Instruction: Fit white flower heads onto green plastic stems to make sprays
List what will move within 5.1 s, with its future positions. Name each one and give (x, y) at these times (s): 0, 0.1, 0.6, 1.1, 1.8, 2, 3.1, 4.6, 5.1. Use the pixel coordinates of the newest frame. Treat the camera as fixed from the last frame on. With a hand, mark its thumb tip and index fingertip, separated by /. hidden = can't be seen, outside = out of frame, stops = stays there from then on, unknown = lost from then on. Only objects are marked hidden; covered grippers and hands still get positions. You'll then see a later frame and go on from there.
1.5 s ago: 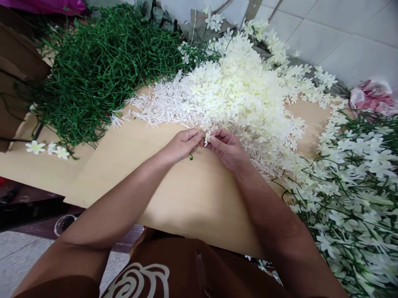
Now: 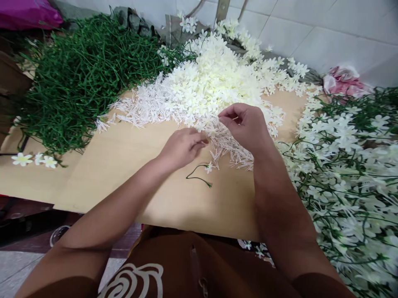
green plastic stem: (192, 177) (192, 177) (192, 177) (192, 177) (192, 177) (192, 177) (192, 177) (192, 177) (215, 195)
white flower head: (209, 167) (209, 167) (209, 167) (209, 167) (209, 167) (209, 167) (209, 167) (209, 167) (218, 181)
left hand: (202, 144)/(207, 145) (209, 151)/(214, 152) (203, 136)/(204, 131) (197, 132)/(196, 124) (193, 125)/(192, 125) (195, 125)/(194, 125) (193, 126)/(192, 127) (202, 129)/(197, 129) (199, 190)/(200, 194)
right hand: (220, 120)/(219, 123) (222, 128)/(224, 133) (203, 138)/(207, 138) (198, 133)/(206, 135) (202, 125)/(203, 128) (203, 124)/(203, 128) (201, 126)/(200, 132) (200, 128)/(206, 126) (210, 131)/(214, 128)

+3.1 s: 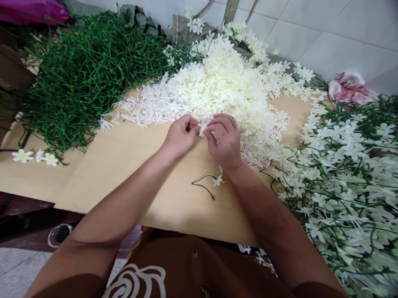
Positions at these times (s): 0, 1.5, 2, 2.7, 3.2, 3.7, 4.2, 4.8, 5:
green plastic stem: (197, 183) (197, 183) (218, 198) (207, 150) (195, 154) (199, 135) (204, 137) (202, 137) (200, 137)
white flower head: (218, 180) (218, 180) (222, 185) (212, 151) (207, 153) (204, 142) (201, 155) (199, 149) (199, 149)
white flower head: (203, 129) (207, 130) (216, 131) (225, 129) (214, 129) (208, 132) (209, 133) (207, 133) (205, 134)
left hand: (198, 128)/(197, 129) (207, 132)/(203, 131) (202, 193)/(203, 198) (210, 156)/(204, 157) (209, 136)/(201, 150) (200, 137)/(196, 145) (209, 139)/(198, 148) (209, 135)/(197, 146) (209, 131)/(196, 144)
right hand: (207, 129)/(205, 134) (206, 130)/(211, 129) (217, 134)/(220, 131) (224, 128)/(229, 127) (214, 131)/(217, 129) (209, 134)/(211, 134) (209, 133)/(211, 134) (205, 137)/(210, 135) (202, 138)/(210, 136)

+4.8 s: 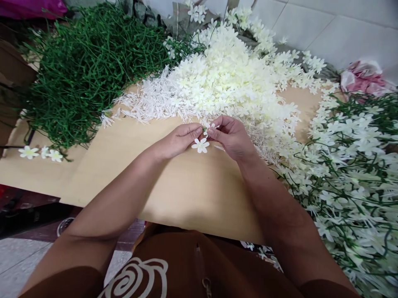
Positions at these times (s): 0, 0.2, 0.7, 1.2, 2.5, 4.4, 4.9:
green plastic stem: (204, 132) (202, 132) (200, 134) (200, 141) (194, 144) hidden hidden
white flower head: (200, 145) (200, 144) (195, 147) (195, 151) (200, 139) hidden hidden
left hand: (210, 130)/(198, 142) (210, 126)/(197, 140) (209, 129)/(194, 142) (212, 133)/(195, 146) (210, 130)/(195, 140) (208, 133)/(208, 143) (205, 139)/(208, 142)
right hand: (206, 131)/(212, 130) (204, 133)/(212, 131) (200, 137)/(209, 134) (202, 141)/(209, 137) (203, 136)/(208, 134) (153, 63)/(153, 65) (132, 62)/(139, 71)

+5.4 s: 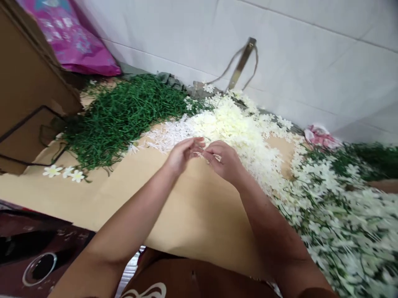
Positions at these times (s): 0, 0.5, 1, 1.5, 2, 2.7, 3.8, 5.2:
green plastic stem: (204, 141) (200, 180) (199, 190) (193, 191) stops
left hand: (199, 140)/(204, 141) (212, 159)/(207, 165) (211, 174)/(208, 177) (203, 172)/(201, 176) (215, 155)/(214, 152) (207, 155)/(208, 152) (217, 158)/(211, 154) (213, 158)/(210, 152)
right hand: (203, 153)/(202, 158) (213, 192)/(212, 196) (212, 160)/(210, 157) (216, 154)/(216, 155) (214, 149)/(217, 146) (223, 169)/(225, 170) (212, 158)/(211, 160) (215, 157)/(213, 159)

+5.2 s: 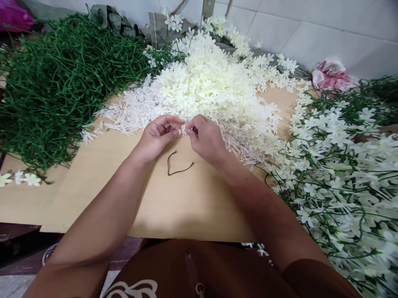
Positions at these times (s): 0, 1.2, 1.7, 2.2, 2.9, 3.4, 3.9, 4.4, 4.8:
green plastic stem: (172, 173) (172, 173) (172, 173) (172, 173) (171, 161) (166, 155) stops
white flower head: (183, 129) (183, 130) (183, 131) (186, 129) (179, 141) (184, 135) stops
left hand: (184, 132)/(182, 124) (182, 133)/(176, 137) (186, 132)/(178, 138) (190, 133)/(182, 135) (172, 152)/(171, 154) (181, 141)/(175, 139) (181, 140)/(176, 138) (180, 138)/(173, 133) (185, 136)/(176, 132)
right hand: (191, 129)/(188, 132) (188, 131)/(187, 134) (184, 132)/(186, 133) (181, 130)/(189, 127) (175, 148)/(182, 142) (181, 136)/(186, 136) (180, 137)/(187, 136) (176, 138)/(184, 139) (177, 134)/(186, 135)

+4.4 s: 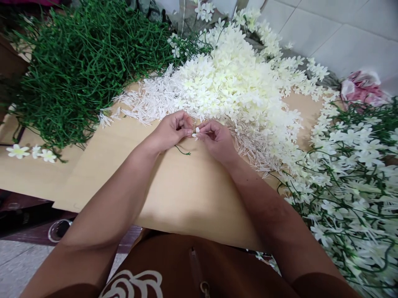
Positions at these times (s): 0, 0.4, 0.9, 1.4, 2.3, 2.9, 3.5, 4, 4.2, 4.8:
green plastic stem: (179, 148) (182, 147) (186, 146) (189, 147) (188, 151) (186, 148) (178, 154) (169, 149) stops
white flower head: (197, 133) (199, 131) (202, 128) (203, 130) (202, 133) (203, 131) (200, 139) (192, 143) stops
left hand: (197, 134)/(190, 127) (203, 133)/(194, 128) (201, 129)/(197, 134) (202, 129)/(195, 131) (199, 131)/(194, 134) (207, 129)/(193, 134) (204, 136)/(188, 143) (184, 120)/(182, 125) (182, 116)/(183, 117) (188, 100)/(190, 100)
right hand: (193, 134)/(201, 136) (197, 129)/(204, 131) (200, 128)/(206, 129) (201, 130)/(206, 130) (196, 136)/(206, 134) (201, 132)/(204, 131) (209, 130)/(212, 128) (196, 131)/(191, 132) (206, 124)/(204, 129) (216, 119)/(215, 122)

